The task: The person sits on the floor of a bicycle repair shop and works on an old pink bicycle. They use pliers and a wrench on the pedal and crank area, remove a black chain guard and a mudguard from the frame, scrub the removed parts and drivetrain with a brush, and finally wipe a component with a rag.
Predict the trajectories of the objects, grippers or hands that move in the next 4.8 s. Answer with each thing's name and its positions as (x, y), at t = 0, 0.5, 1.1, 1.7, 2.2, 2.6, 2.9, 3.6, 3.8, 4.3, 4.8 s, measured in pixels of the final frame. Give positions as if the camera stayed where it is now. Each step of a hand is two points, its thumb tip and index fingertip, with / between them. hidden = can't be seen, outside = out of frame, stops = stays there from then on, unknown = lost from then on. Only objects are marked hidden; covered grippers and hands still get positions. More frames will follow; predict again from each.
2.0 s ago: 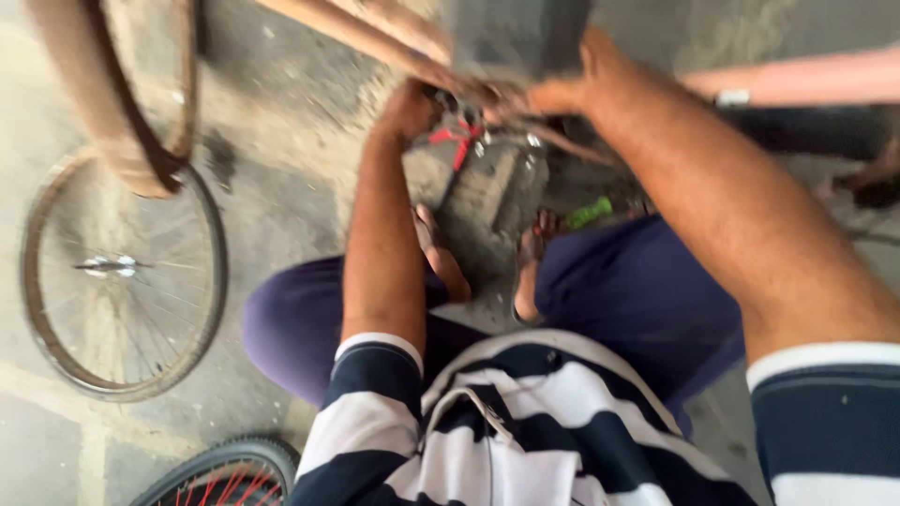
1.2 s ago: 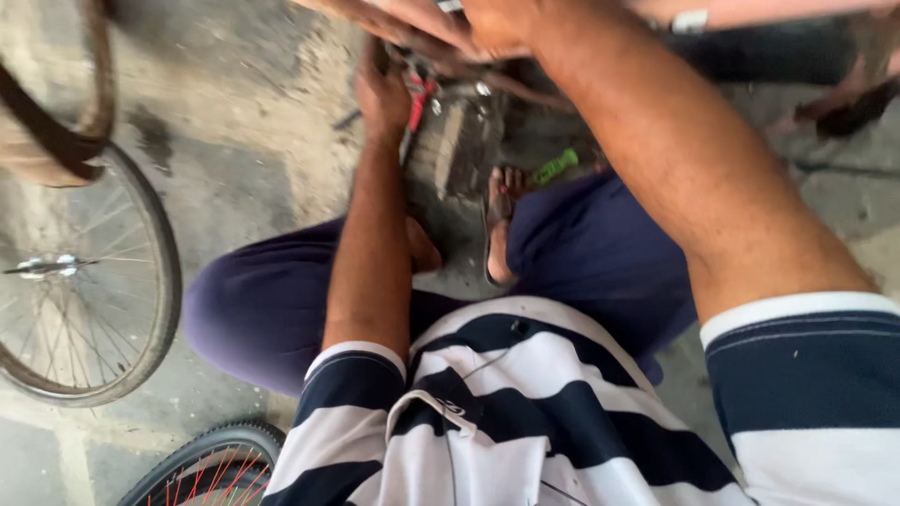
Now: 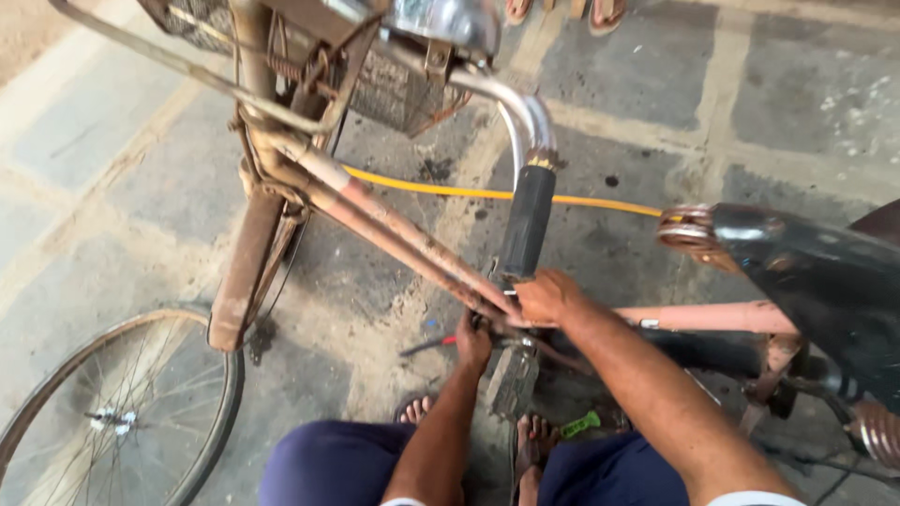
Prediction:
red-handled screwdriver: (510, 292) (507, 293) hidden hidden hidden (520, 304) (526, 308) hidden hidden hidden hidden
left hand: (487, 312)/(477, 287) (480, 310)/(476, 296) (471, 311)/(473, 299) (463, 300)/(466, 290) (470, 300)/(458, 290) (473, 307)/(473, 307) (465, 302)/(471, 304) (466, 293)/(466, 301) (468, 294)/(467, 300) (466, 299)/(465, 301) (471, 282)/(469, 296)
right hand: (511, 323)/(523, 303) (511, 316)/(523, 302) (506, 321)/(523, 302) (495, 329)/(528, 299) (517, 294)/(522, 287) (510, 333)/(540, 301) (524, 332)/(543, 301) (537, 334)/(537, 313) (541, 335)/(539, 321) (533, 327)/(539, 316) (520, 303)/(527, 291)

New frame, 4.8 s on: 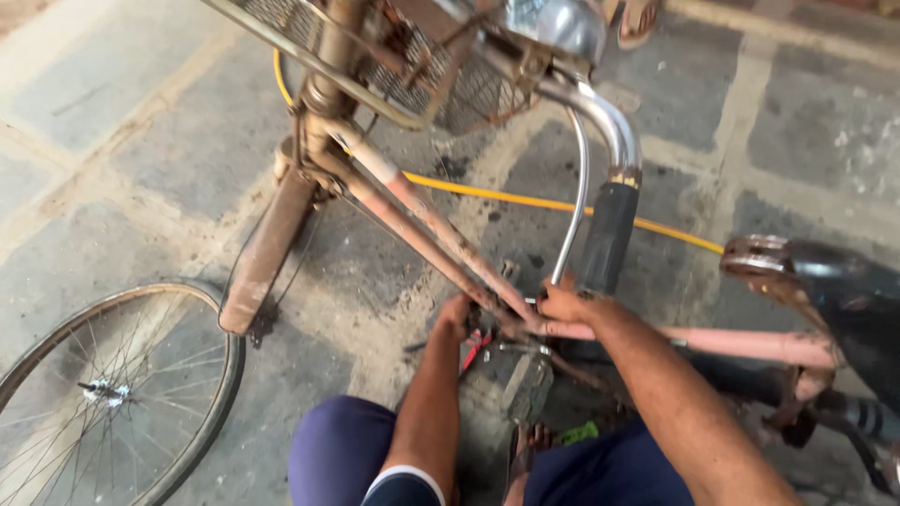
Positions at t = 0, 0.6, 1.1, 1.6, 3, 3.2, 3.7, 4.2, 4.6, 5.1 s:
left hand: (485, 279)/(482, 293) (487, 279)/(491, 284) (477, 293)/(482, 300) (473, 324)/(468, 311) (487, 315)/(482, 292) (493, 317)/(487, 290) (475, 312)/(478, 293) (477, 309)/(479, 294) (476, 312)/(479, 298) (487, 318)/(484, 293)

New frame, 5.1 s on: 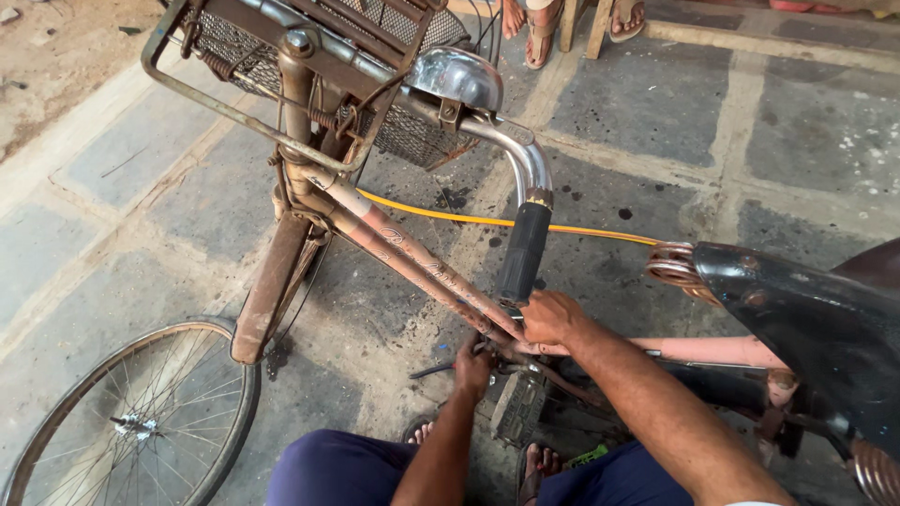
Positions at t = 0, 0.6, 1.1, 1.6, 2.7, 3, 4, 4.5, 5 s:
left hand: (493, 342)/(490, 318) (483, 341)/(481, 327) (477, 345)/(476, 338) (489, 344)/(484, 324) (480, 342)/(475, 330) (481, 346)/(477, 331) (493, 349)/(492, 333) (475, 339)/(469, 338) (473, 339)/(462, 327)
right hand: (523, 331)/(527, 323) (514, 345)/(518, 325) (524, 343)/(529, 334) (522, 350)/(529, 338) (517, 347)/(527, 340) (518, 351)/(524, 338) (523, 345)/(527, 335) (522, 347)/(525, 335) (542, 332)/(535, 319)

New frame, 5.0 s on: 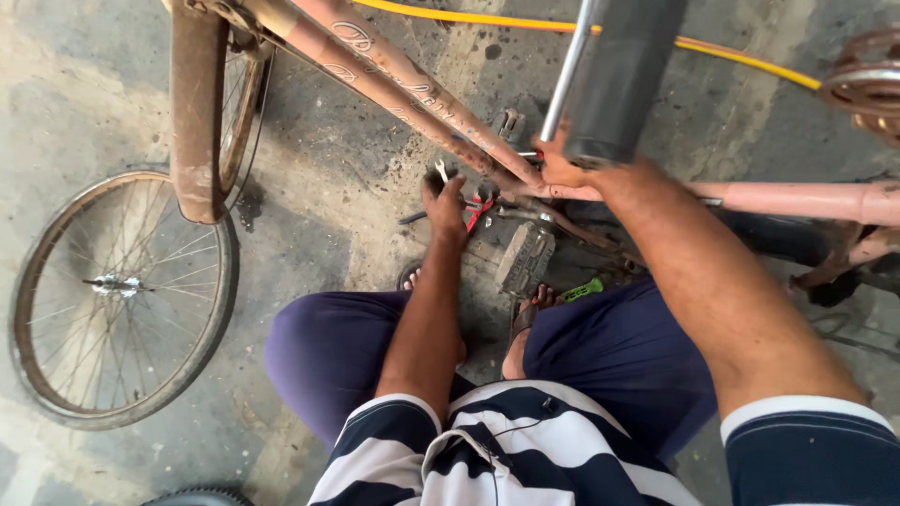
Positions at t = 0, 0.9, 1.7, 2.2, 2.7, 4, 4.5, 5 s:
small steel wrench: (443, 174) (474, 172) (475, 173) (474, 172) hidden (463, 218) hidden hidden
red-handled screwdriver: (536, 155) (477, 99) hidden hidden (521, 128) (845, 387) hidden hidden
left hand: (463, 173)/(449, 158) (516, 164)/(499, 145) (512, 157)/(494, 140) (512, 162)/(487, 150) (515, 158)/(488, 155) (483, 211)/(470, 214) (358, 119)/(357, 118) unknown
right hand: (546, 163)/(538, 147) (482, 127)/(468, 103) (478, 111)/(473, 110) (501, 122)/(497, 123) (519, 133)/(529, 118) (798, 358)/(822, 354) (721, 360)/(735, 354) (818, 192)/(865, 147)

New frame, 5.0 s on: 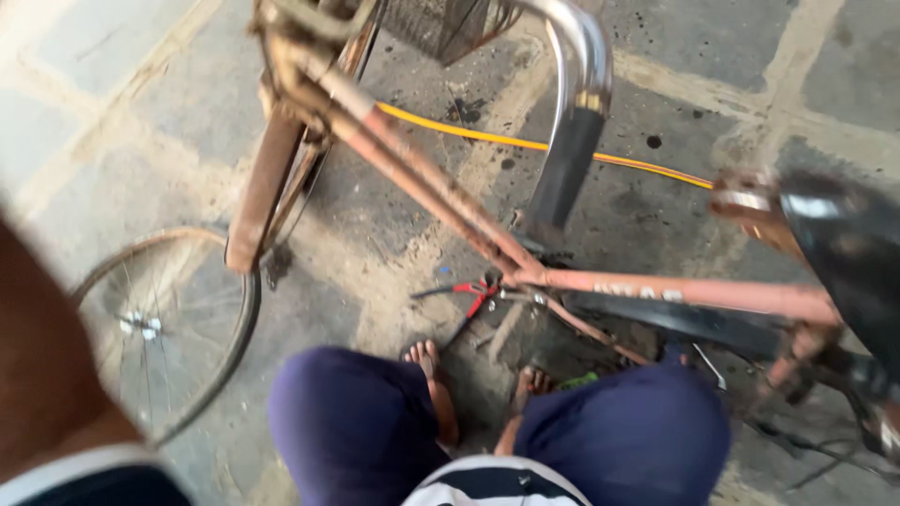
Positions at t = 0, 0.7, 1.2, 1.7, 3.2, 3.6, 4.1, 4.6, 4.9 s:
old pink bicycle: (532, 277) (547, 245) (547, 290) (513, 323) (497, 402) (494, 396) (534, 257) (590, 213) (608, 289)
right hand: (788, 309)/(824, 274) (837, 248)/(858, 236) outside/(895, 380) (880, 381)/(855, 434) (726, 430)/(750, 453) (745, 432)/(738, 448) (866, 360)/(842, 384) outside/(898, 334) (878, 282)/(824, 283)

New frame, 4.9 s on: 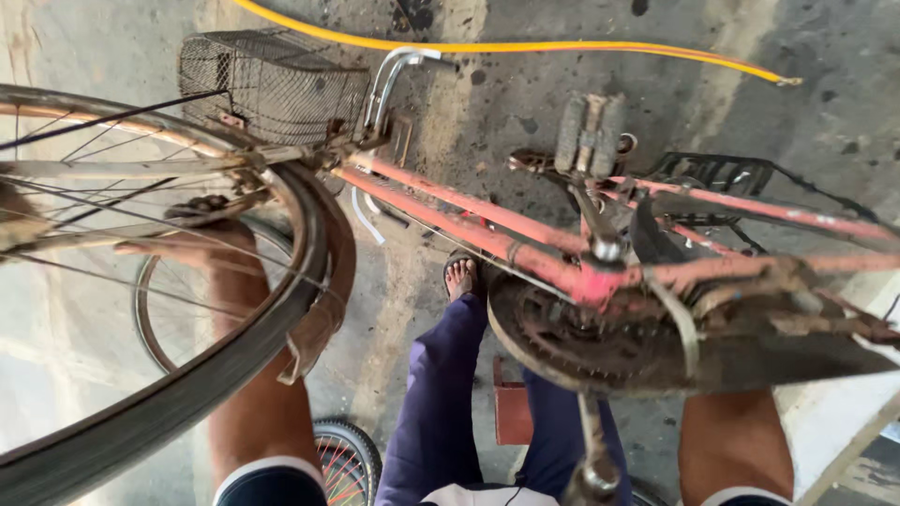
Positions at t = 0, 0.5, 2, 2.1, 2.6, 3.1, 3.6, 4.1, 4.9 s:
old pink bicycle: (584, 278) (589, 222) (569, 252) (571, 251) (565, 244) (602, 263) (472, 226) (494, 182) (587, 162)
low reddish-brown stool: (513, 409) (513, 409) (513, 409) (513, 409) (513, 409) (513, 409) (513, 409) (576, 433) hidden
left hand: (128, 194)/(159, 166) (165, 131)/(193, 100) (503, 264)/(503, 248) (501, 270)/(500, 249) (479, 266)/(477, 251) (525, 403)/(471, 323) (513, 293)/(490, 249) (539, 280)/(537, 258) (548, 264)/(527, 216)
right hand: (810, 223)/(767, 223) (762, 233)/(743, 229) (657, 357)/(685, 341) (666, 359)/(694, 339) (675, 378)/(718, 346) (629, 458)/(650, 440) (623, 430)/(634, 422) (569, 385)/(575, 391) (671, 353)/(667, 363)

